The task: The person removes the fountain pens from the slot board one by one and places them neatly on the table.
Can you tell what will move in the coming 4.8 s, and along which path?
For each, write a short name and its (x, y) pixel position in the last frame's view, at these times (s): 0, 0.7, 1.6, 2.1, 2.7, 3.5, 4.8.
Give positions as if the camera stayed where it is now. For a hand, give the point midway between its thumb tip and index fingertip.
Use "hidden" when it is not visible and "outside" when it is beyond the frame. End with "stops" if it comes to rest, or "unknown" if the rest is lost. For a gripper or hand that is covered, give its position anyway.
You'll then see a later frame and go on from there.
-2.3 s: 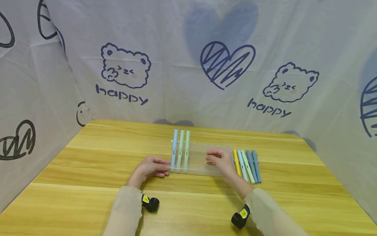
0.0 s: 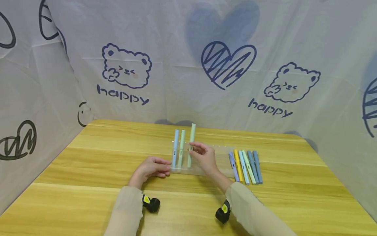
light green fountain pen: (191, 145) (197, 147) (214, 153) (226, 157) (243, 163) (267, 159) (263, 164)
right hand: (188, 146) (194, 145) (210, 149) (222, 151) (240, 156) (261, 152) (258, 158)

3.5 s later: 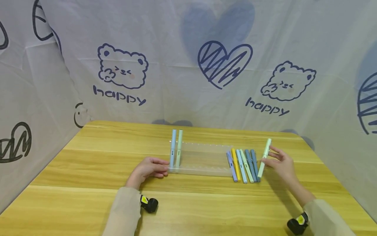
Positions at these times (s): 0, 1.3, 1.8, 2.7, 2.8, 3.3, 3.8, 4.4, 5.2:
light green fountain pen: (265, 158) (261, 163) stops
right hand: (258, 151) (255, 156) (255, 158) (255, 160) (255, 160) (257, 157) (250, 153) (235, 153) (213, 156)

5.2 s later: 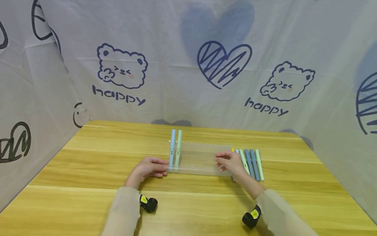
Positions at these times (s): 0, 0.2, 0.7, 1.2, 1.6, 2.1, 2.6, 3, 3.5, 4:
right hand: (212, 156) (205, 156) (194, 156) (185, 153) (183, 150) (178, 147) (176, 147) (176, 147) (177, 146) (181, 142)

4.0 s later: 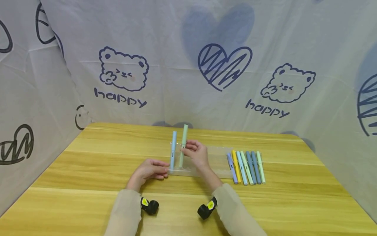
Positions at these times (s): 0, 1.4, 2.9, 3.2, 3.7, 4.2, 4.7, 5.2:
light green fountain pen: (184, 146) (211, 142) (252, 148) (261, 151) (267, 158) (269, 167) stops
right hand: (182, 144) (209, 140) (247, 143) (255, 147) (261, 154) (261, 162) stops

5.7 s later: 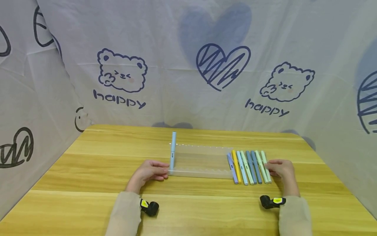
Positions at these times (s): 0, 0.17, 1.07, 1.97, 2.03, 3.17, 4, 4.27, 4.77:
right hand: (261, 162) (263, 159) (262, 142) (251, 134) (248, 134) (203, 135) (182, 140) (178, 143) (174, 146)

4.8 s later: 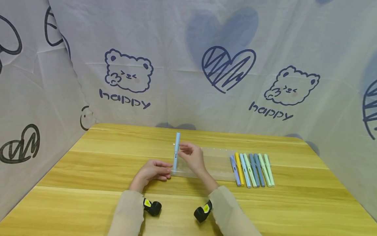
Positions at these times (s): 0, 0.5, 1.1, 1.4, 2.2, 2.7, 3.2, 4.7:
light blue fountain pen: (177, 151) (176, 151) (176, 152) (176, 152) (178, 149) (178, 147) (182, 146) (194, 149)
right hand: (178, 147) (175, 149) (174, 151) (174, 150) (175, 147) (176, 145) (179, 144) (191, 147)

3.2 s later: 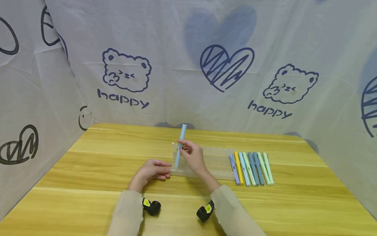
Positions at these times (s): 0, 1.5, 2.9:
light blue fountain pen: (181, 146) (193, 148) (221, 149)
right hand: (178, 144) (190, 146) (217, 147)

